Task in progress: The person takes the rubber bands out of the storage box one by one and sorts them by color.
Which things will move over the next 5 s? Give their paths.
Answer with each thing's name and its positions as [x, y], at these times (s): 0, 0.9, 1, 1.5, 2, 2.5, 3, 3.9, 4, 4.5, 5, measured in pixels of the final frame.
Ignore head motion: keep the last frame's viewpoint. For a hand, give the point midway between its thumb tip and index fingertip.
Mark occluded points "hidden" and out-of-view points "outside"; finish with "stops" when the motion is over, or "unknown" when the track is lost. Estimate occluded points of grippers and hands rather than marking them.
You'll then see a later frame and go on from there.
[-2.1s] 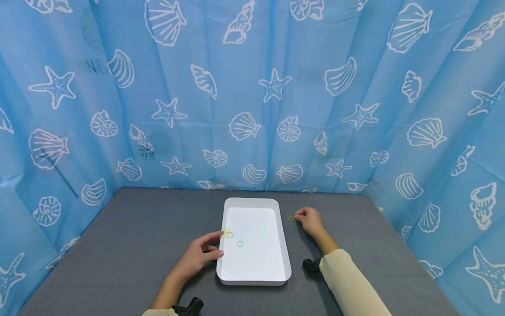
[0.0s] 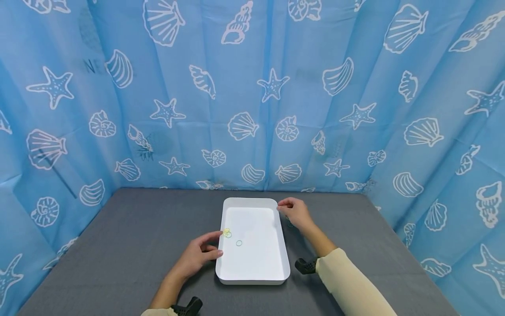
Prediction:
green rubber band: [239, 243] [239, 243] [239, 243] [239, 243] [239, 243] [239, 243] [238, 244] [245, 234] [246, 231] [264, 220] [279, 218]
right hand: [283, 207] [257, 218] [254, 220] [245, 232] [243, 240] [244, 243] [245, 243] [252, 233] [253, 230] [269, 219] [284, 215]

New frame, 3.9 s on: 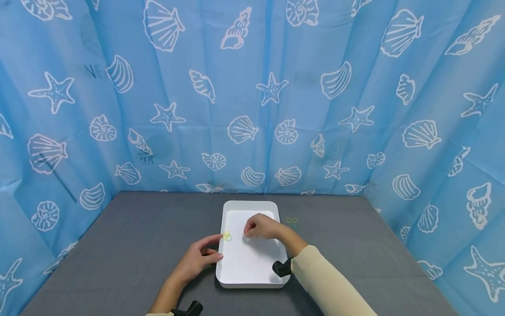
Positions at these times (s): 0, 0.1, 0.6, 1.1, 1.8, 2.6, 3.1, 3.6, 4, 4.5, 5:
green rubber band: [245, 237] [246, 234] [264, 222] [279, 220] [295, 224] [301, 227] stops
right hand: [252, 236] [253, 232] [269, 221] [284, 218] [301, 222] [307, 226] [307, 226] [307, 223] [303, 216] [292, 207] [278, 203]

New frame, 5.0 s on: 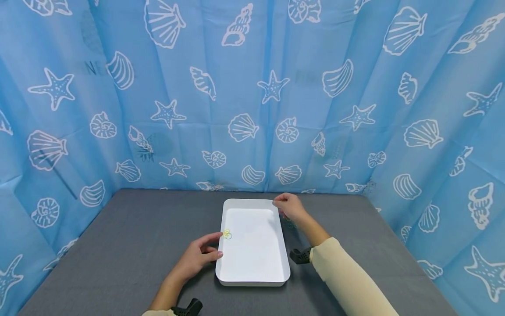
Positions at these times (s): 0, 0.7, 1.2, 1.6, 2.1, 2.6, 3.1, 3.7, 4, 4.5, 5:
yellow rubber band: [226, 232] [226, 232] [226, 232] [226, 232] [225, 233] [227, 234] [229, 231] [238, 223] [245, 219] [260, 211] [276, 210]
right hand: [279, 202] [252, 212] [237, 222] [232, 230] [231, 234] [233, 236] [236, 230] [244, 222] [251, 218] [265, 210] [282, 209]

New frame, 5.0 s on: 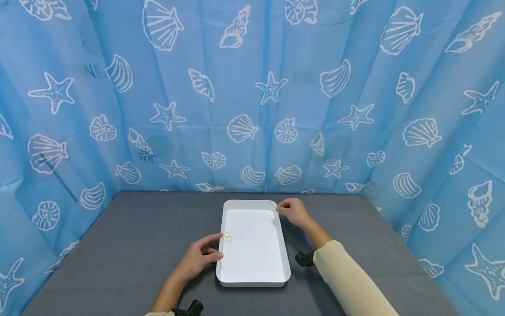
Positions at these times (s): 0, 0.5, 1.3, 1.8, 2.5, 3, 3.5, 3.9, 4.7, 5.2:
yellow rubber band: [276, 211] [287, 214] [299, 220] stops
right hand: [282, 209] [293, 214] [307, 220] [309, 221] [309, 221] [309, 221] [312, 220] [305, 215] [279, 211] [266, 213]

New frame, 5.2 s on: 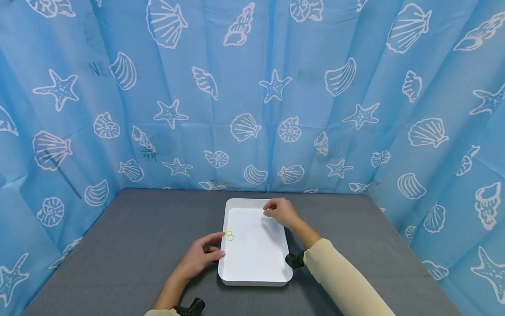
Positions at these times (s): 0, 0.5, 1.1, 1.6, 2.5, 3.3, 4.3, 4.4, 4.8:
green rubber band: [230, 238] [230, 238] [230, 238] [230, 238] [229, 237] [235, 232] [263, 214] [266, 213] [281, 212]
right hand: [269, 212] [254, 218] [238, 228] [234, 235] [235, 236] [241, 230] [268, 212] [271, 211] [285, 210]

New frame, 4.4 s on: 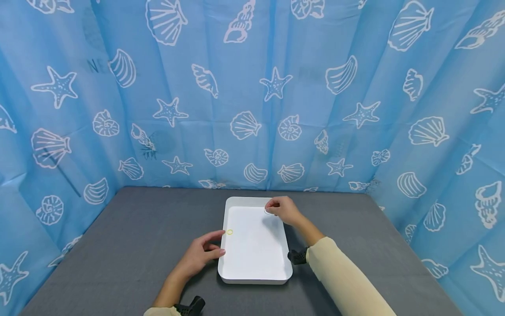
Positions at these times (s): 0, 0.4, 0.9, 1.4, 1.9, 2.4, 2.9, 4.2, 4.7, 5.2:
green rubber band: [266, 212] [281, 211] [295, 214] [305, 220] [310, 223] [311, 225] [312, 225] hidden hidden [311, 225]
right hand: [271, 210] [285, 209] [300, 213] [310, 218] [315, 221] [316, 222] [316, 223] [293, 204] [275, 202] [257, 209]

